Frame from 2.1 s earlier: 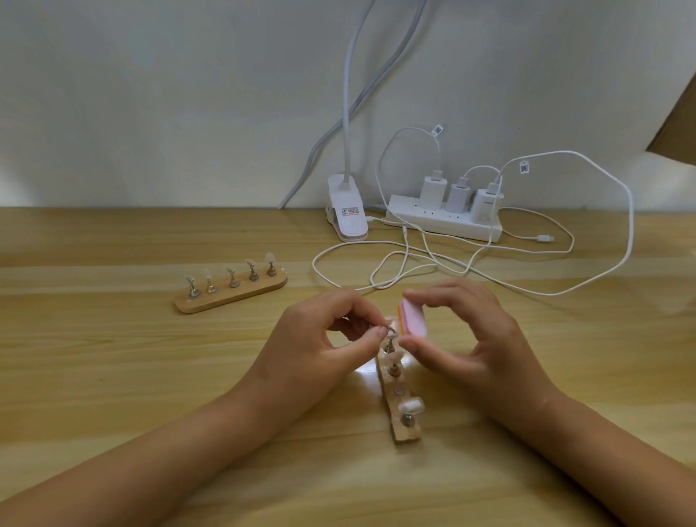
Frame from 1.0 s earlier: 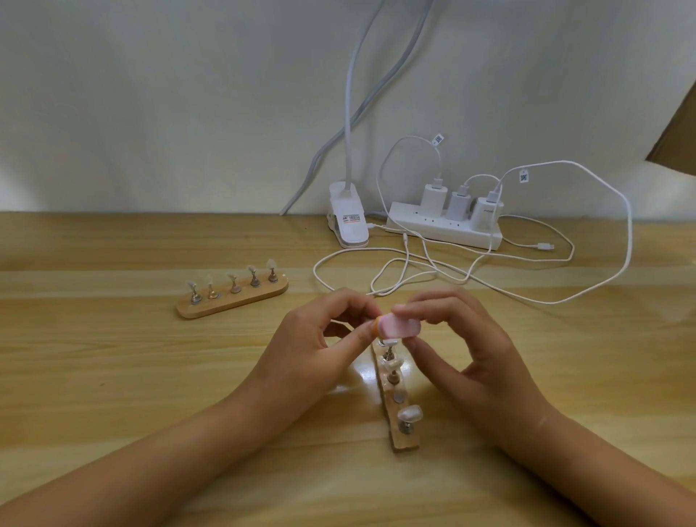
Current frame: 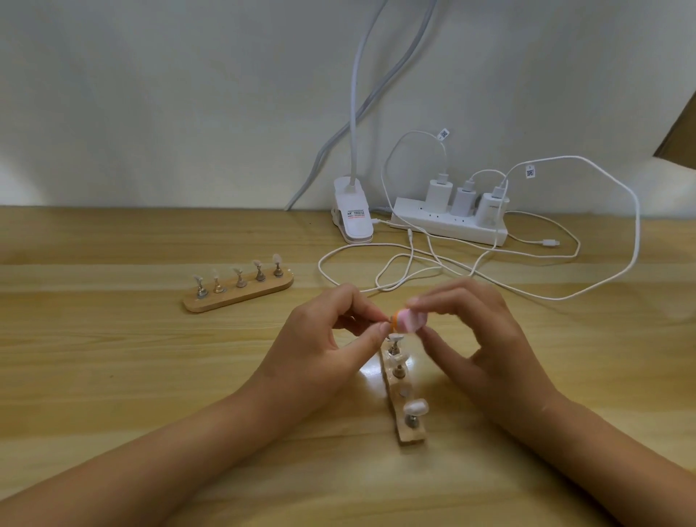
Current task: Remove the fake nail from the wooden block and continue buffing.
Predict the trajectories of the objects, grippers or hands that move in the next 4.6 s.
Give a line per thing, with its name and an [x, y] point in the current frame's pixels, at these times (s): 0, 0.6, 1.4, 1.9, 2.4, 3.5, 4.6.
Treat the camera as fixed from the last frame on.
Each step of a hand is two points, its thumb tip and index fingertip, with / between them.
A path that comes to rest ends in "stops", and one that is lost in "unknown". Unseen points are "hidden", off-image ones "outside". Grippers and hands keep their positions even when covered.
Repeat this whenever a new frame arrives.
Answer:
pink and orange nail buffer: [408, 321] [420, 304] [421, 293] [404, 309] [421, 296] [409, 315] [409, 298]
small fake nail on metal holder: hidden [394, 319] [391, 304] [392, 308] stops
left hand: [391, 328]/[384, 324] [385, 328]/[383, 325] [391, 312]/[392, 296] [394, 316]/[387, 312] [391, 323]/[386, 318] [389, 325]/[393, 312] [385, 322]/[384, 317]
right hand: [416, 323]/[410, 308] [421, 314]/[418, 295] [420, 303]/[423, 283] [406, 317]/[408, 292] [416, 310]/[421, 289] [403, 330]/[408, 309] [413, 309]/[404, 282]

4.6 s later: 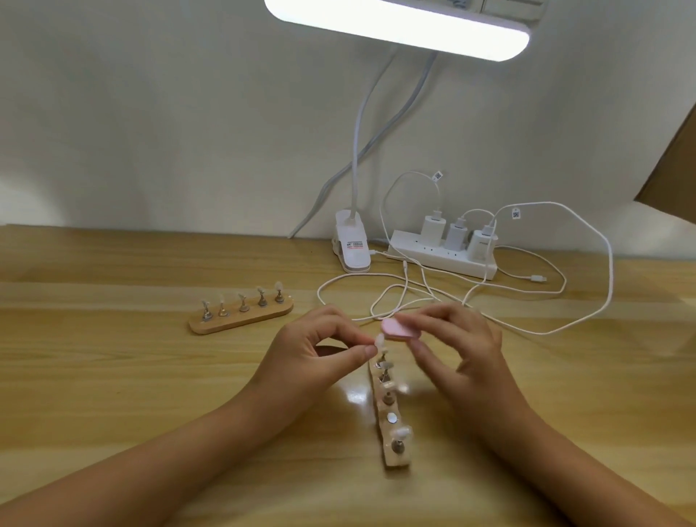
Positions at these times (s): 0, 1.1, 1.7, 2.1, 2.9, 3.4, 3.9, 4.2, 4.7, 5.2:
pink and orange nail buffer: [399, 329] [421, 315] [434, 312] [434, 318] [434, 312] [422, 332] [399, 345] [400, 348] [410, 359] [411, 363]
small fake nail on metal holder: [378, 342] [405, 417] stops
large fake nail on metal holder: [399, 440] [399, 440] [399, 440] [413, 437] [388, 341] [392, 343] [387, 349] [392, 352] [395, 370] [395, 364]
left hand: [376, 351]/[375, 346] [398, 417]/[398, 411] [400, 427]/[387, 431] [416, 450]/[413, 447] [388, 352]/[392, 349] [395, 361]/[395, 354] [386, 363]/[384, 360] [390, 366]/[391, 360] [395, 377]/[400, 371] [399, 377]/[405, 375]
right hand: [403, 339]/[395, 314] [428, 330]/[421, 308] [439, 321]/[437, 287] [440, 324]/[423, 302] [442, 320]/[412, 306] [428, 332]/[408, 317] [401, 352]/[389, 323] [402, 346]/[389, 325] [417, 338]/[411, 343] [413, 342]/[417, 344]

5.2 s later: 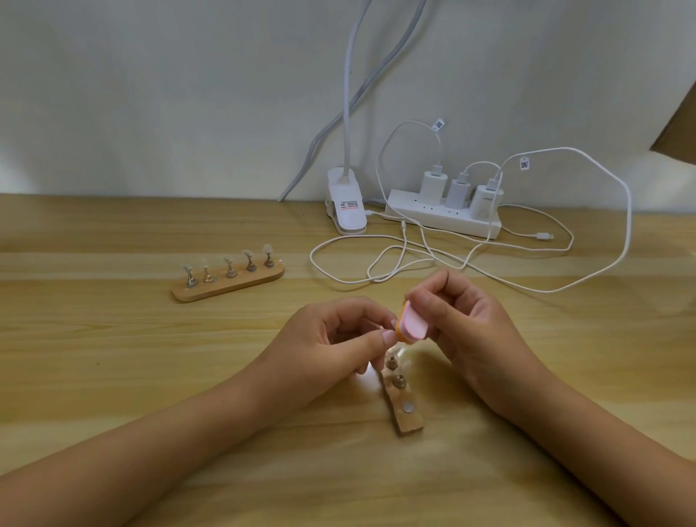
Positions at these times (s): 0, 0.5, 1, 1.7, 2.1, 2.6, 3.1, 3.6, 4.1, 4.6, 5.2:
pink and orange nail buffer: [411, 323] [411, 315] [425, 297] [410, 315] [394, 297] [394, 310] [402, 307] [402, 315] [402, 307] stops
large fake nail on metal holder: [394, 325] [404, 331] [403, 328] [399, 323] [387, 311] hidden hidden hidden hidden hidden hidden
left hand: [399, 338]/[405, 336] [395, 338]/[405, 343] [396, 333]/[410, 338] [394, 333]/[395, 335] [379, 321]/[386, 321] [384, 323]/[391, 321] [389, 325]/[398, 325] [396, 325]/[404, 319] [388, 319]/[397, 316] [385, 315]/[397, 315] [380, 315]/[392, 312]
right hand: [413, 299]/[418, 303] [417, 286]/[422, 290] [429, 274]/[428, 281] [412, 289]/[406, 292] [392, 300]/[380, 291] [392, 326]/[377, 301] [399, 323]/[408, 269] [398, 322]/[406, 301] stops

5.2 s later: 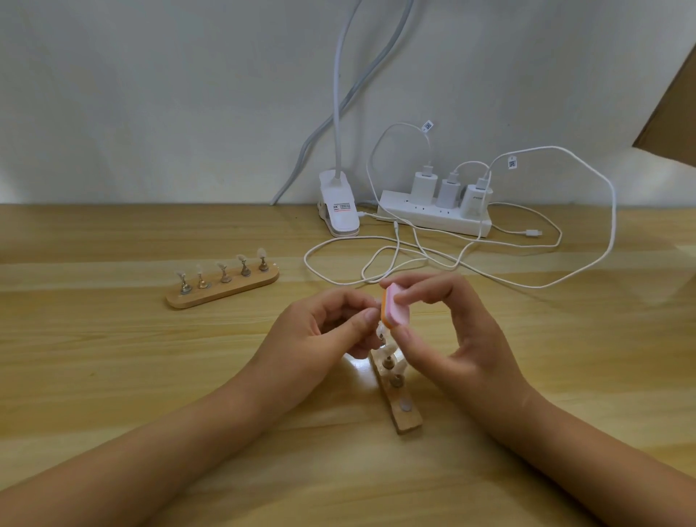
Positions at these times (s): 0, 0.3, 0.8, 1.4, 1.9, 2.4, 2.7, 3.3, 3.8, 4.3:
pink and orange nail buffer: [395, 305] [395, 299] [409, 287] [385, 331] [389, 325] [387, 325] [394, 310] [405, 290] [392, 304] [394, 304]
left hand: [376, 316]/[387, 312] [373, 313]/[384, 311] [384, 321]/[394, 317] [374, 323]/[375, 339] [376, 324]/[379, 341] [375, 324]/[375, 339] [371, 322]/[372, 333] [373, 318]/[370, 328] [375, 320]/[375, 331] [383, 321]/[382, 332]
right hand: [395, 322]/[401, 301] [395, 320]/[400, 299] [406, 300]/[410, 279] [387, 345]/[384, 316] [395, 343]/[387, 313] [391, 344]/[388, 312] [395, 335]/[395, 304] [399, 310]/[406, 280] [392, 326]/[391, 299] [391, 322]/[390, 297]

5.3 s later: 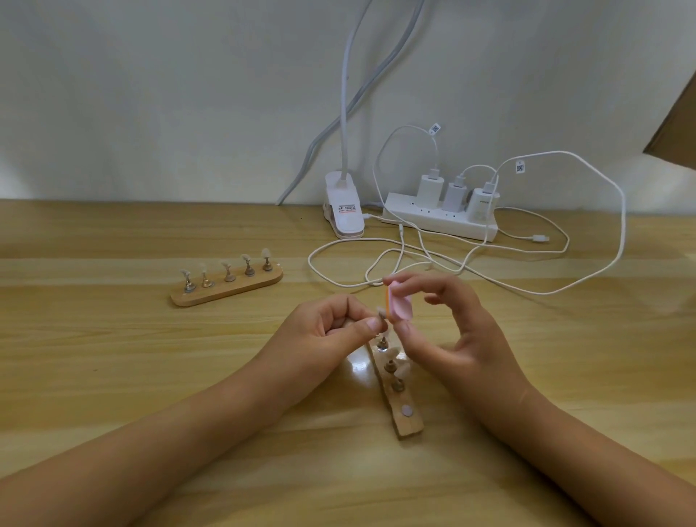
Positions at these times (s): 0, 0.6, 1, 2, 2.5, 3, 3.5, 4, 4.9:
pink and orange nail buffer: [398, 302] [393, 317] [420, 287] [410, 300] [406, 308] [435, 280] [435, 284] [429, 280] [381, 324]
large fake nail on metal holder: [382, 314] [383, 307] [384, 303] [393, 324] [390, 325] [351, 326] [349, 336] [372, 299] hidden
left hand: [379, 324]/[381, 332] [380, 323]/[383, 330] [382, 312]/[390, 312] [385, 330]/[390, 324] [381, 323]/[392, 310] [359, 279]/[347, 335] [369, 296]/[331, 335] [363, 289]/[351, 328] [369, 305]/[355, 339]
right hand: [395, 327]/[396, 293] [392, 335]/[393, 299] [420, 304]/[416, 278] [398, 312]/[404, 294] [403, 321]/[403, 299] [449, 268]/[443, 271] [459, 260]/[415, 270] [429, 289]/[447, 289] [379, 343]/[381, 283]

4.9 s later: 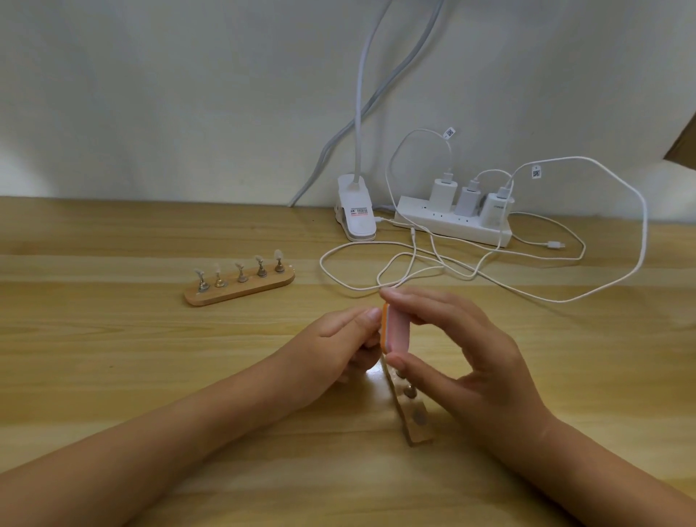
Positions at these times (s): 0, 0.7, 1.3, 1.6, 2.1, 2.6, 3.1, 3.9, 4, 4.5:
pink and orange nail buffer: [395, 328] [402, 326] [431, 289] [418, 308] [416, 306] [408, 316] [411, 309] [406, 321] [408, 320] [446, 381]
left hand: [383, 309]/[367, 342] [384, 302]/[375, 337] [394, 328]/[407, 311] [398, 334]/[401, 333] [401, 337]/[403, 337] [401, 337]/[400, 338] [398, 336]/[395, 334] [397, 336]/[400, 335] [398, 338]/[403, 340] [399, 336]/[397, 332]
right hand: [392, 348]/[395, 287] [413, 318]/[405, 292] [443, 289]/[425, 270] [430, 302]/[421, 285] [428, 298]/[416, 286] [400, 327]/[391, 301] [415, 317]/[399, 279] [391, 356]/[393, 316] [391, 349]/[395, 319] [408, 326]/[399, 281]

